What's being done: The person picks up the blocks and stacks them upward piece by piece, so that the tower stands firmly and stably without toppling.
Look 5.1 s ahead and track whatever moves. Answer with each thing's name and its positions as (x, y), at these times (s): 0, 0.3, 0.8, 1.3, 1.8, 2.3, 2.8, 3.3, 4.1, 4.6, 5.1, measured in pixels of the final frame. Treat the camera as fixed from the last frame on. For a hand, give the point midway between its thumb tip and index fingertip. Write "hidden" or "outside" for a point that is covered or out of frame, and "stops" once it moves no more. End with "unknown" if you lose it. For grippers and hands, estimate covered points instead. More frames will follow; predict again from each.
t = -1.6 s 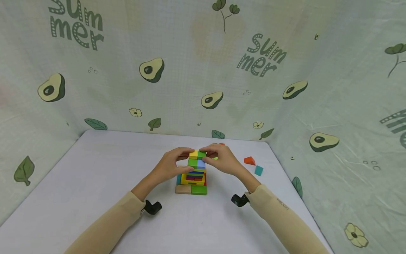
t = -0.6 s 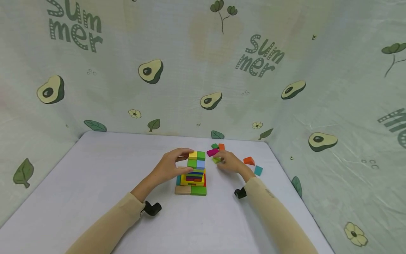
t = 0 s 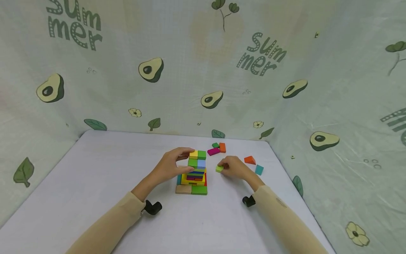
lime green square block: (219, 169) (219, 166) (205, 162) (200, 161) (199, 161) (197, 161) (195, 160) stops
right hand: (220, 170) (221, 168) (206, 165) (202, 167) (201, 168) (200, 168) (198, 167) (197, 163) (201, 161) (220, 150) (215, 149)

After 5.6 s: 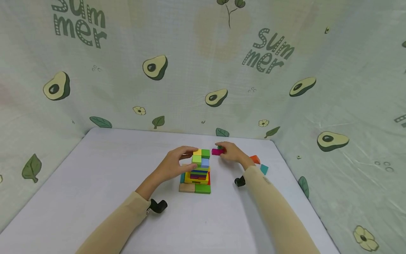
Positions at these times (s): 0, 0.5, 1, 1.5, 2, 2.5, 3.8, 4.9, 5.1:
dark green square block: (220, 147) (222, 149) (229, 158) (228, 154) (211, 158) (206, 161) stops
right hand: (219, 150) (223, 152) (229, 160) (228, 156) (212, 161) (208, 166) (214, 156) (220, 157) (220, 151)

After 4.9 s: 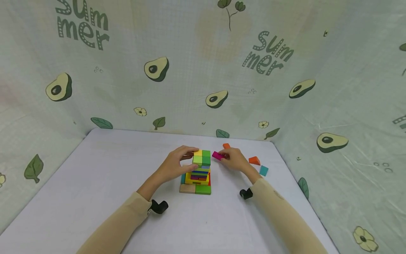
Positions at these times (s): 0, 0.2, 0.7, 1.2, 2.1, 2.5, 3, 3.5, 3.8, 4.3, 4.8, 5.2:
magenta rectangular block: (218, 156) (217, 149) (207, 149) (204, 150) stops
right hand: (221, 158) (220, 152) (210, 151) (207, 153) (205, 154) (210, 149) (225, 147) (226, 147) (227, 148) (228, 150) (228, 154) (227, 146)

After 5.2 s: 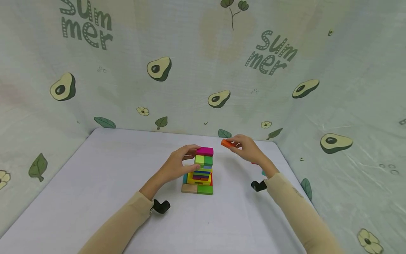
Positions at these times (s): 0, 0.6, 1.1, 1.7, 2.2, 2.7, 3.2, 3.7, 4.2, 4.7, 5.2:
orange rectangular block: (227, 144) (209, 154) (205, 157) stops
orange triangular block: (258, 160) (258, 160) (258, 160) (258, 160) (258, 160) (258, 160) (258, 160) (256, 160) (243, 151) (219, 145) (206, 149)
right hand: (229, 146) (211, 158) (208, 162) (208, 163) (210, 161) (246, 159) (259, 159) (259, 162) (245, 154) (220, 148) (208, 150)

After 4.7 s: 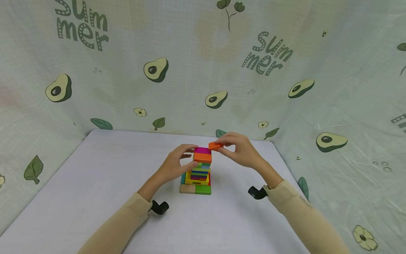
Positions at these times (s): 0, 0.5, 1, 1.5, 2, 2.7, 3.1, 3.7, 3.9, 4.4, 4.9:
orange triangular block: (215, 146) (203, 150) stops
teal triangular block: (263, 170) (263, 170) (263, 170) (263, 170) (263, 170) (263, 170) (263, 170) (255, 171) (251, 167) (225, 155) (206, 154)
right hand: (217, 149) (205, 151) (206, 149) (205, 149) (204, 149) (250, 163) (264, 170) (259, 173) (254, 169) (228, 157) (208, 155)

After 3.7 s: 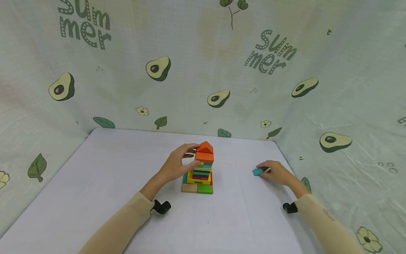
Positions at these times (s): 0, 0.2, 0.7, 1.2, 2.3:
teal triangular block: (258, 171) (253, 167) (227, 155) (208, 154) (205, 155)
right hand: (262, 173) (256, 169) (230, 156) (210, 154) (211, 156)

